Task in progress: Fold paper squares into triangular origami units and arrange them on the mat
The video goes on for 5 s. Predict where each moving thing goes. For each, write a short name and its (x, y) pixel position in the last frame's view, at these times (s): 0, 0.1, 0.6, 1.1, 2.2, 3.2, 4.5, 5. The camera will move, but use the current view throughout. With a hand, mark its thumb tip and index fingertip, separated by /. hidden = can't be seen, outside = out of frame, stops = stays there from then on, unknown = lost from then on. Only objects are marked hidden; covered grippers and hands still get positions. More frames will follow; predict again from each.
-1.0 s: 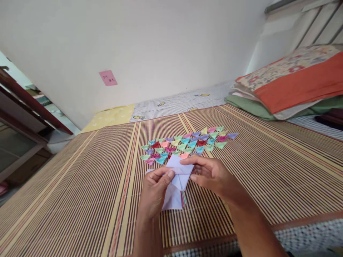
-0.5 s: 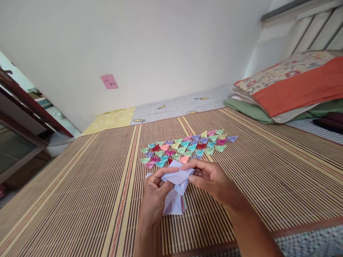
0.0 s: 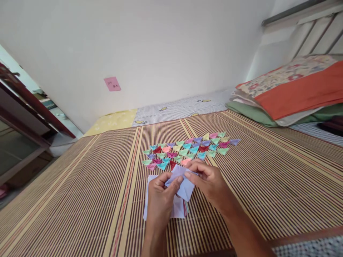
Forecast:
lavender folded origami paper: (181, 183) (182, 183) (185, 186) (187, 190) (192, 193) (189, 188) (188, 194) (188, 194)
left hand: (186, 176)/(182, 182) (185, 176)/(182, 181) (189, 178)/(185, 185) (190, 181)/(187, 190) (196, 186)/(190, 195) (193, 185)/(187, 195) (195, 185)/(186, 187) (195, 185)/(184, 188)
right hand: (186, 173)/(187, 179) (185, 173)/(187, 180) (188, 171)/(191, 174) (189, 174)/(191, 177) (192, 179)/(200, 184) (189, 177)/(196, 184) stops

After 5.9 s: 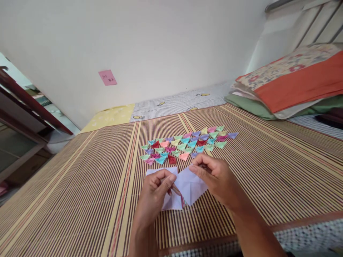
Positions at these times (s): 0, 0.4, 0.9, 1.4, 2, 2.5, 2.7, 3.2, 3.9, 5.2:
lavender folded origami paper: (191, 185) (185, 189) (180, 182) (180, 181) (186, 186) (184, 180) (187, 179) (188, 186) (175, 166) (180, 171)
left hand: (179, 174)/(177, 187) (190, 179)/(183, 187) (181, 173)/(179, 173) (180, 173)/(178, 175) (196, 180)/(186, 189) (190, 179)/(183, 184) (183, 175)/(180, 182) (191, 181)/(187, 182) (178, 169)/(175, 166) (182, 172)/(175, 172)
right hand: (189, 166)/(193, 174) (179, 174)/(183, 179) (178, 177)/(185, 180) (196, 161)/(202, 173) (184, 172)/(189, 179) (186, 165)/(189, 174) (189, 164)/(193, 172) (182, 177)/(185, 178) (187, 172)/(185, 164) (181, 169)/(182, 175)

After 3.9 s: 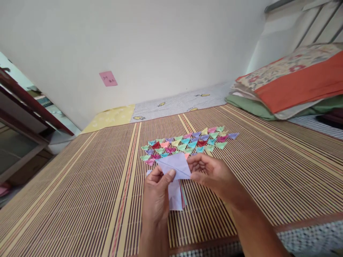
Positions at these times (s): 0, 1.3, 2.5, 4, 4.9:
lavender folded origami paper: (175, 166) (180, 172) (175, 170) (176, 165) (177, 168)
left hand: (179, 170)/(175, 167) (182, 173)/(175, 173) (179, 170)/(178, 172) (176, 168)/(177, 175) (173, 167)/(171, 172)
right hand: (187, 173)/(185, 165) (181, 169)/(182, 176) (180, 166)/(182, 174) (182, 164)/(184, 173) (183, 166)/(186, 176)

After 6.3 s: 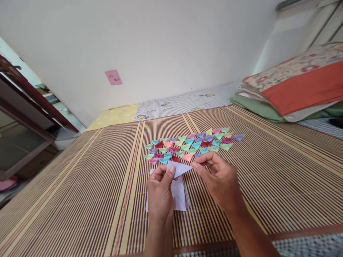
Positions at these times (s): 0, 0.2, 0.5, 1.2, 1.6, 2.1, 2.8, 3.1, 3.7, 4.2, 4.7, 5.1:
lavender folded origami paper: (178, 169) (186, 178) (187, 177) (189, 175) (186, 175) (179, 168) (185, 168) (185, 175) (179, 174) (181, 173) (183, 171) (190, 175)
left hand: (177, 167)/(173, 170) (190, 173)/(186, 176) (197, 175)/(190, 181) (187, 169)/(185, 185) (197, 180)/(188, 178) (182, 168)/(176, 173) (183, 169)/(180, 178) (174, 166)/(172, 167) (176, 167)/(174, 171) (178, 168)/(176, 167) (178, 167)/(176, 167) (183, 168)/(184, 172)
right hand: (194, 161)/(196, 162) (189, 167)/(187, 167) (188, 165)/(190, 173) (190, 163)/(194, 173) (189, 164)/(193, 174) (185, 169)/(190, 179) (188, 164)/(191, 174) (188, 169)/(193, 180) (183, 177)/(183, 176) (185, 175)/(185, 173) (188, 172)/(183, 171) (187, 172)/(179, 170)

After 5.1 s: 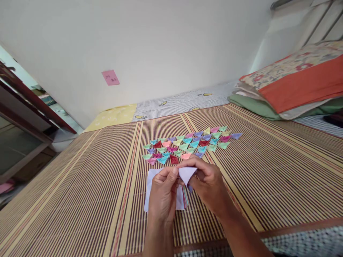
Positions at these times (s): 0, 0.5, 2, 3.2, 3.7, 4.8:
left hand: (180, 167)/(181, 172) (180, 167)/(181, 167) (182, 168)/(181, 168) (182, 168)/(181, 172) (181, 167)/(179, 177) (190, 171)/(187, 176)
right hand: (184, 171)/(176, 170) (187, 174)/(171, 171) (184, 170)/(182, 170) (180, 170)/(184, 171) (180, 171)/(180, 170) (186, 166)/(182, 168)

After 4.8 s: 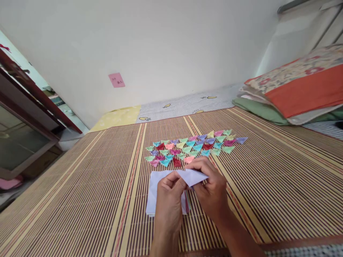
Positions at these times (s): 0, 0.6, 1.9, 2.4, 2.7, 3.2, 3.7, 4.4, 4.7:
lavender folded origami paper: (192, 177) (194, 171) (180, 174) (175, 183) (174, 187) (176, 191) (190, 180) (188, 183) (187, 183)
left hand: (194, 175)/(190, 180) (202, 181)/(203, 169) (181, 169)/(174, 160) (181, 175)/(175, 172) (179, 177)/(172, 176) (184, 178)/(178, 178) (184, 177)/(187, 168) (192, 175)/(190, 185) (193, 176)/(191, 183)
right hand: (190, 170)/(186, 172) (196, 169)/(190, 166) (189, 175)/(180, 169) (189, 184)/(174, 178) (189, 187)/(177, 173) (186, 177)/(183, 181) (199, 168)/(198, 177) (193, 171)/(190, 180) (192, 170)/(192, 181)

